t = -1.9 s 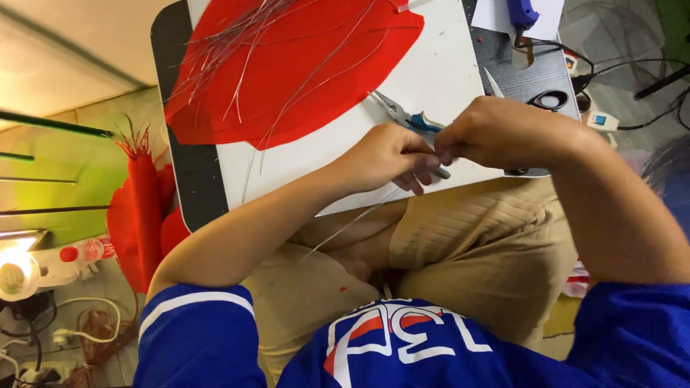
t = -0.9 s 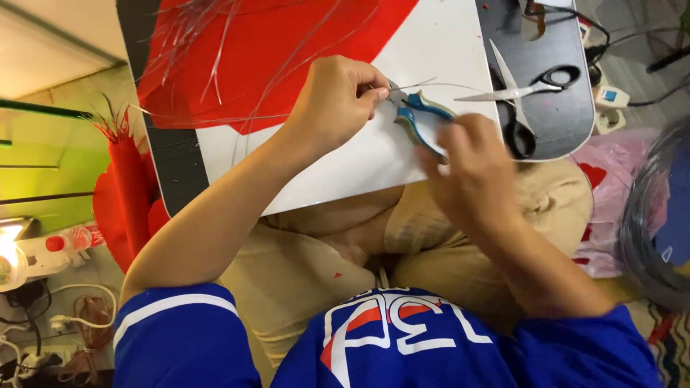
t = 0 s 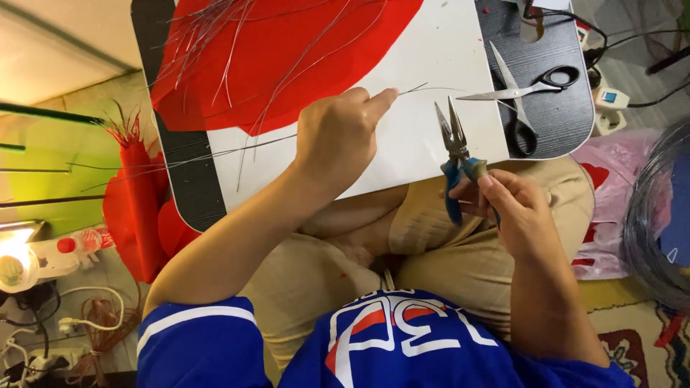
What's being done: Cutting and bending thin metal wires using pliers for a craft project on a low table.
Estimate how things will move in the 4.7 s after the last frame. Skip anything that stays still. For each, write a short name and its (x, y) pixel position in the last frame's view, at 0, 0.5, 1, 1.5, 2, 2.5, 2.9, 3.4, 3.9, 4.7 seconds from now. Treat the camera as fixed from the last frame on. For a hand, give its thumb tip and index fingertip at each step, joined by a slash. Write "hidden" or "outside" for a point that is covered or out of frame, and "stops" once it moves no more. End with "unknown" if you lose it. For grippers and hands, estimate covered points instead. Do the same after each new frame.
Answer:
blue-handled needle-nose pliers: (459, 162) (466, 150) (473, 155) (469, 153) (457, 144) (459, 147) (447, 118) (448, 127) (442, 134) (445, 136)
thin metal wire strands: (259, 144) (259, 155) (256, 155) (256, 157) (263, 161) (270, 163) (278, 165) (274, 166) (277, 177) (277, 178)
left hand: (361, 109)/(392, 98) (360, 118)/(395, 103) (356, 120)/(393, 104) (348, 111)/(393, 91) (354, 115)/(402, 96) (365, 111)/(404, 98) (377, 120)/(411, 102) (363, 134)/(415, 111) (375, 145)/(418, 116) (375, 139)/(412, 119)
right hand: (486, 175)/(487, 208) (489, 158)/(488, 195) (491, 167)/(491, 204) (492, 169)/(489, 205) (474, 154)/(475, 192) (473, 161)/(472, 197) (457, 139)/(449, 170) (468, 145)/(453, 171) (457, 150)/(438, 172) (452, 159)/(443, 171)

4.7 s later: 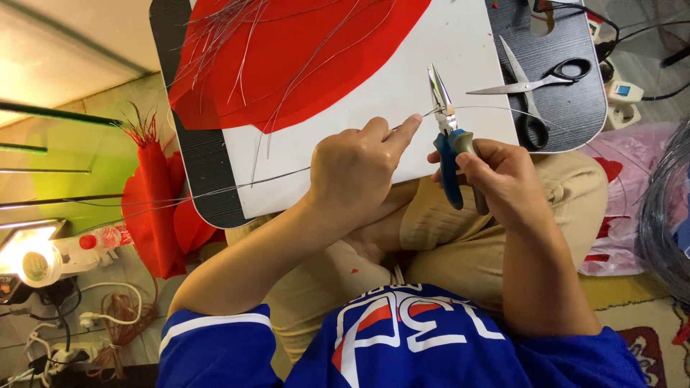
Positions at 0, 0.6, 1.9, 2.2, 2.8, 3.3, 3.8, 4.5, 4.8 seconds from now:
blue-handled needle-nose pliers: (450, 133) (447, 130) (468, 72) (440, 86) (430, 85) (409, 92) (407, 99) stops
thin metal wire strands: (282, 176) (283, 177) (277, 89) hidden hidden hidden hidden hidden hidden
thin metal wire offcut: hidden hidden (524, 78) (515, 63) (550, 64) (530, 79) (391, 68) (413, 73) (430, 93)
left hand: (379, 136)/(417, 115) (380, 137)/(420, 113) (345, 45)/(366, 17) outside (441, 37)/(449, 44) (416, 41)/(416, 41) (371, 73)/(386, 67) (326, 73)/(357, 73) (324, 84)/(348, 91)
right hand: (457, 155)/(448, 168) (443, 168)/(452, 145) (451, 102)/(454, 98) (434, 119)/(435, 112) (428, 106)/(442, 93) (399, 118)/(418, 97) (415, 70)/(401, 62) (485, 74)/(466, 68) (555, 93)/(503, 98)

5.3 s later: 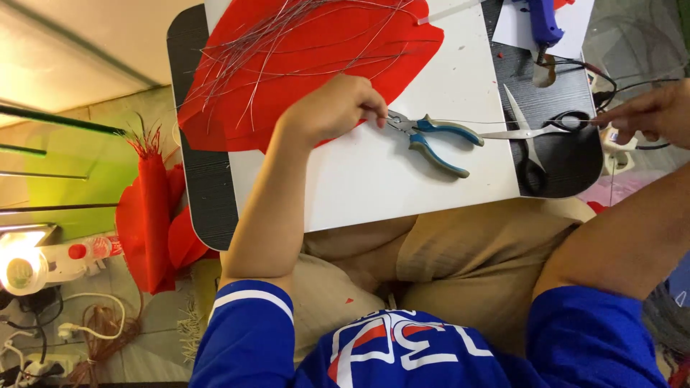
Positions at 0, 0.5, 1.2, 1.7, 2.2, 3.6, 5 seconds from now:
thin metal wire offcut: (491, 122) (424, 99) (459, 47) (446, 111) (424, 86) (415, 86) (448, 165)
left hand: (359, 115)/(380, 124) (396, 91)/(403, 88) (364, 27)/(377, 18) (439, 72)/(440, 60) (415, 71)/(414, 43) (394, 55)/(396, 45) (427, 154)/(437, 167)
right hand: (618, 125)/(602, 116) (462, 111)/(449, 101) (491, 78)/(485, 70) (477, 75)/(475, 67) (437, 101)/(442, 101) (427, 100)/(429, 100) (461, 159)/(450, 163)

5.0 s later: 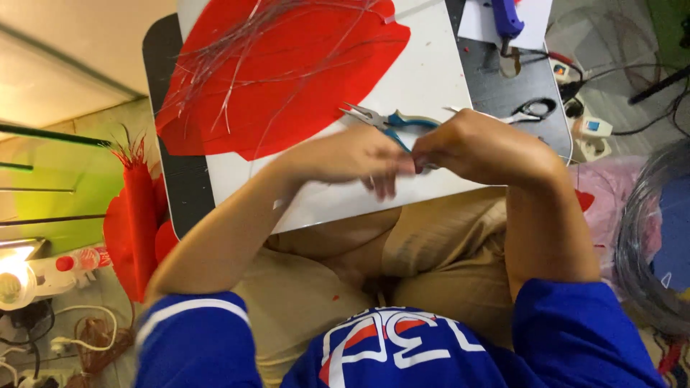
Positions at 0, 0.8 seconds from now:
thin metal wire offcut: (416, 165) (401, 181)
left hand: (394, 155)/(407, 167) (373, 194)/(378, 214)

